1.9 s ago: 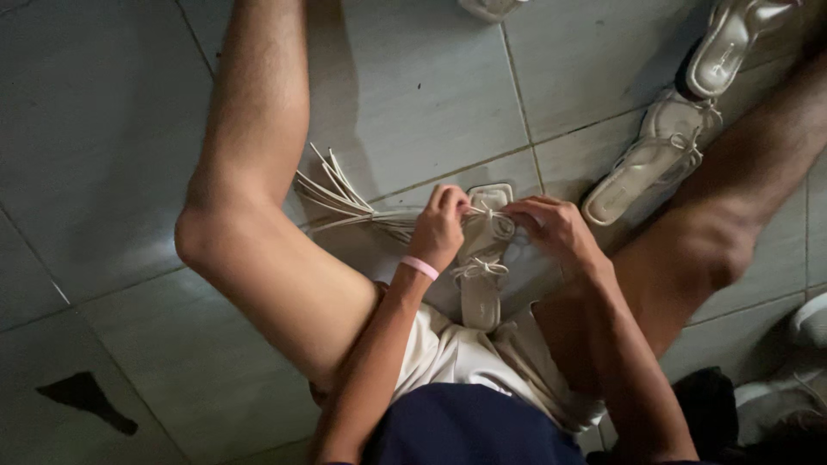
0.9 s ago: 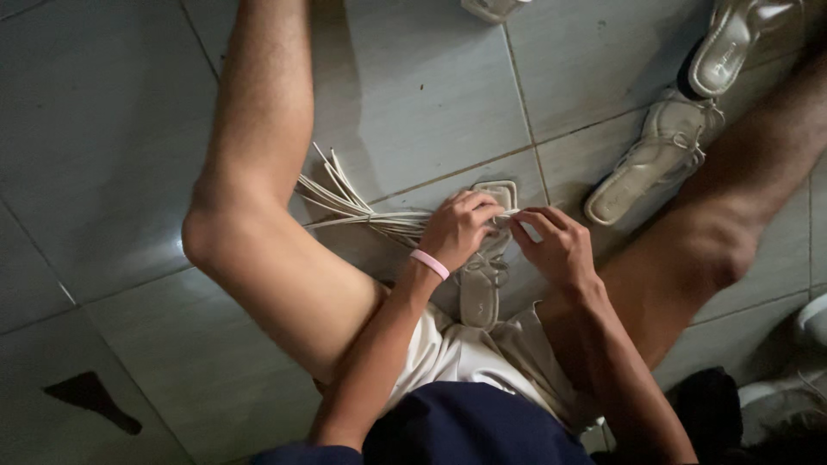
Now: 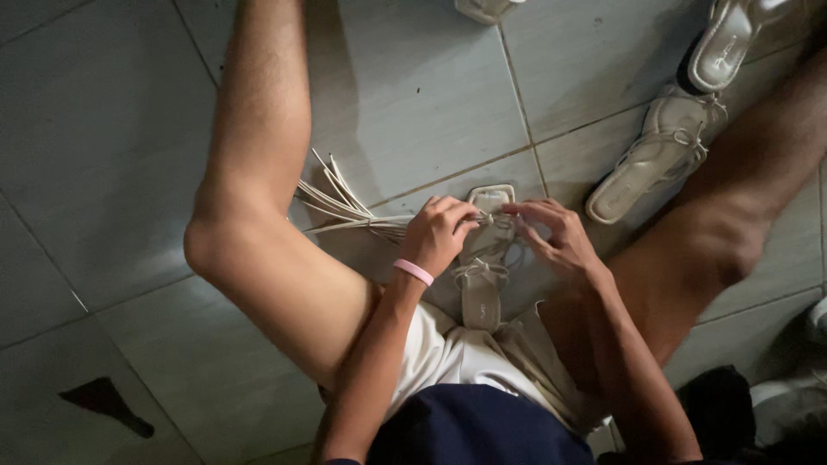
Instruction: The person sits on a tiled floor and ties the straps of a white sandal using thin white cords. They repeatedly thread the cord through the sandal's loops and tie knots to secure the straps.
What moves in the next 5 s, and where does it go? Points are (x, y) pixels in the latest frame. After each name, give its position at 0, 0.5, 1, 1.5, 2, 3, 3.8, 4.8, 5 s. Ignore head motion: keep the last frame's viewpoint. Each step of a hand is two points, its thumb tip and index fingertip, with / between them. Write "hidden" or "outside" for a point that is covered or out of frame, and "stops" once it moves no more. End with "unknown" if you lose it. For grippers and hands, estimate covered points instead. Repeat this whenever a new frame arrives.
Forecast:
thin white cord: (491, 218) (490, 220) (490, 221) (491, 224) (484, 225) (474, 214) (474, 212) stops
left hand: (475, 223)/(474, 213) (464, 223)/(468, 213) (442, 239)/(473, 224) (463, 249)/(468, 253) (468, 241)/(469, 237) (461, 237)/(464, 220) (460, 226)/(466, 219) (462, 229)/(470, 214) (467, 227)/(472, 212)
right hand: (518, 226)/(505, 208) (512, 230)/(504, 210) (512, 226)/(504, 212) (514, 227)/(504, 210) (509, 228)/(502, 212) (486, 228)/(486, 209) (484, 221)/(485, 211) stops

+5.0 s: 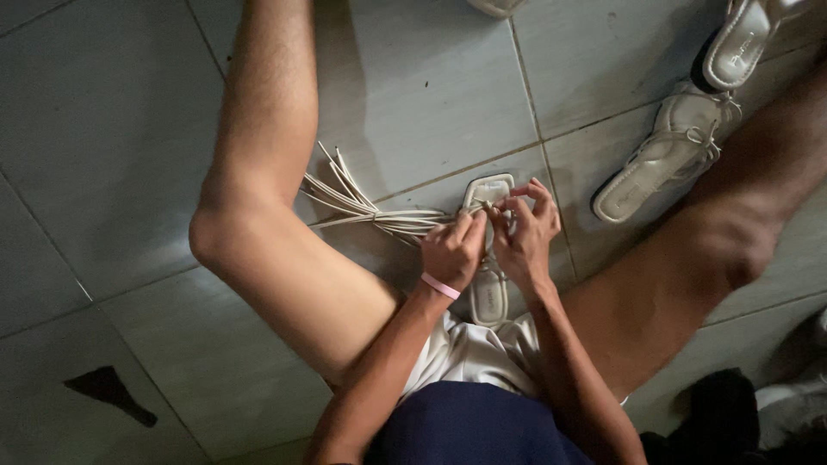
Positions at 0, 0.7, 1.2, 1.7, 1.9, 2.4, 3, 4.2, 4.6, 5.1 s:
white sandal with bows: (488, 251) (491, 249) (493, 252) (497, 247) (500, 225) (540, 224) (543, 225) (542, 230) (546, 232) (548, 233)
thin white cord: (487, 207) (489, 201) (489, 204) (483, 203) (478, 192) (496, 219) (498, 223) (505, 230) (509, 229) (512, 228)
left hand: (477, 225)/(483, 210) (481, 213)/(482, 208) (481, 219)/(490, 207) (487, 212)/(487, 194) (472, 202)/(465, 194) (488, 229)/(487, 177) (494, 228)/(497, 210) (498, 234)/(509, 222) (502, 238)/(509, 228) (507, 236)/(513, 227)
right hand: (493, 213)/(500, 207) (506, 215)/(501, 197) (508, 216)/(497, 201) (507, 208)/(499, 197) (521, 198)/(521, 184) (502, 234)/(509, 227) (508, 239)/(506, 231) (517, 243)/(521, 239) (521, 238)/(519, 234) (523, 240)/(525, 234)

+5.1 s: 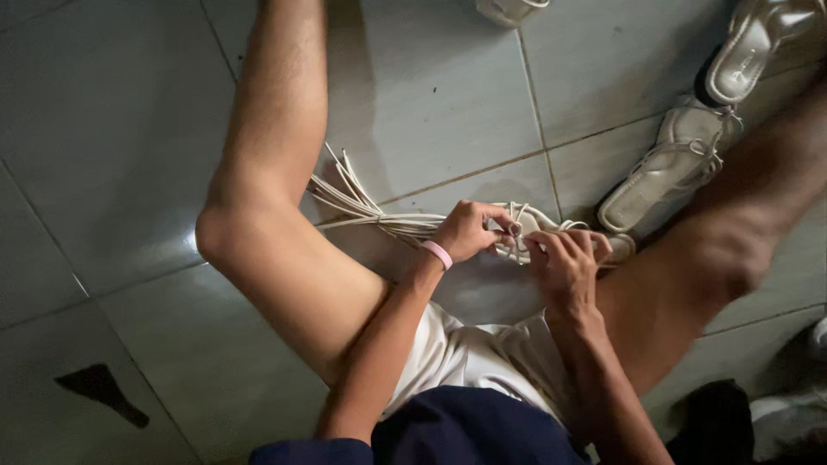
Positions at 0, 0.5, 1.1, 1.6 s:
thin white cord: (516, 230) (514, 229) (500, 223) hidden
left hand: (510, 237)/(516, 229) (507, 231)/(513, 227) (507, 249)/(485, 188) (516, 230)/(496, 200)
right hand: (527, 242)/(529, 236) (532, 239)/(530, 230) (514, 218)/(491, 203) (517, 185)/(509, 174)

